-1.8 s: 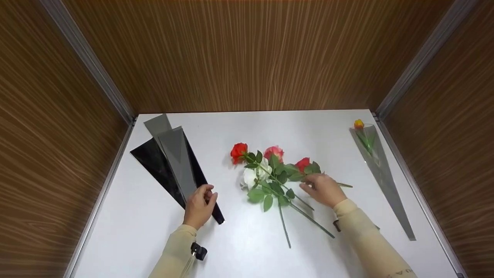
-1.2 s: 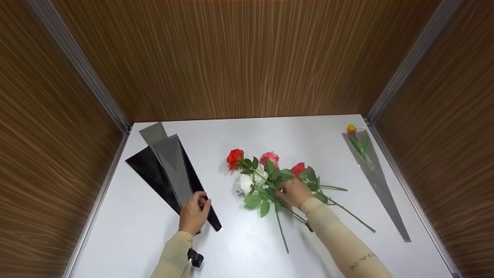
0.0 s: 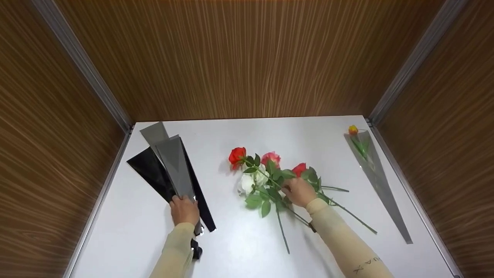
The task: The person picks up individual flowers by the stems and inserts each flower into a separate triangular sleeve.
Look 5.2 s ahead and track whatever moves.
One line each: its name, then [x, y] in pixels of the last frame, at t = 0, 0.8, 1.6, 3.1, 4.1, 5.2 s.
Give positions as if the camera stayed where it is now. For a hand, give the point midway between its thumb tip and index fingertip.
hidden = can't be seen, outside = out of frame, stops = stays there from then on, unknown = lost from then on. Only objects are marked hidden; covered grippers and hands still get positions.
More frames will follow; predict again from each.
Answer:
large red rose with leafy stem: [252, 164] [255, 158] [281, 138] [321, 134] stops
translucent gray triangular sleeve: [178, 173] [182, 172] [182, 173] [182, 175] [188, 176] [188, 176]
left hand: [196, 197] [193, 194] [192, 197] [185, 195] [202, 190] [171, 200]
right hand: [286, 188] [291, 185] [304, 168] [313, 164] stops

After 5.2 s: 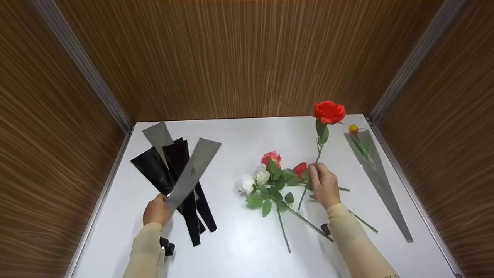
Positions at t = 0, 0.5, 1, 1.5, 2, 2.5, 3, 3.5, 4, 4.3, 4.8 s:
large red rose with leafy stem: [322, 134] [280, 159] [281, 168] [275, 167] stops
translucent gray triangular sleeve: [189, 176] [192, 174] [205, 180] [240, 189] [255, 195] [264, 187] [283, 178] [281, 178] [280, 180] [280, 177] [284, 179]
left hand: [172, 199] [177, 197] [206, 185] [243, 180] [257, 191] [250, 199] [236, 201] [224, 201] [226, 201] [234, 199] [233, 199]
right hand: [313, 165] [310, 181] [308, 187] [278, 183] [268, 173] [286, 164] [322, 157] [324, 165] [327, 166] [326, 165] [333, 165]

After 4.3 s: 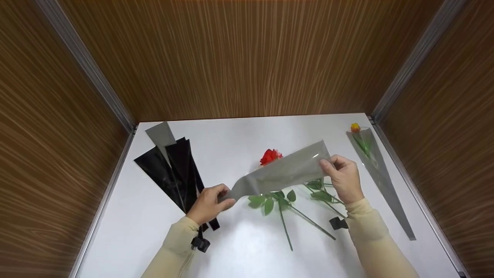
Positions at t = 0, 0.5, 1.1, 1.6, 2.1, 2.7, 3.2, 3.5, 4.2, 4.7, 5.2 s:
translucent gray triangular sleeve: [282, 175] [286, 177] [279, 180] [279, 183] [277, 186] [276, 189] [271, 199] [270, 187] [272, 186] [269, 181] [269, 189]
left hand: [237, 197] [236, 197] [253, 192] [266, 190] [262, 193] [261, 196] [261, 198] [265, 192] [267, 185] [261, 183] [266, 189]
right hand: [327, 163] [334, 162] [328, 165] [323, 168] [321, 166] [316, 174] [305, 187] [301, 174] [301, 169] [302, 167] [298, 177]

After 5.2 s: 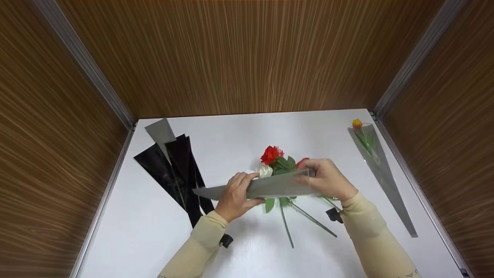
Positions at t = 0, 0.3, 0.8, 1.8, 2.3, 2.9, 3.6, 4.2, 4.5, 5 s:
large red rose with leafy stem: [284, 164] [284, 164] [284, 164] [284, 164] [284, 164] [284, 164] [295, 173] [292, 145] [304, 133] [336, 115]
translucent gray triangular sleeve: [270, 187] [272, 185] [273, 189] [275, 183] [263, 168] [257, 163] stops
left hand: [267, 186] [265, 189] [263, 190] [254, 181] [242, 174] [236, 171] stops
right hand: [299, 175] [300, 172] [303, 172] [311, 164] [315, 165] [310, 178] [302, 177] [308, 162] [318, 149] [337, 136]

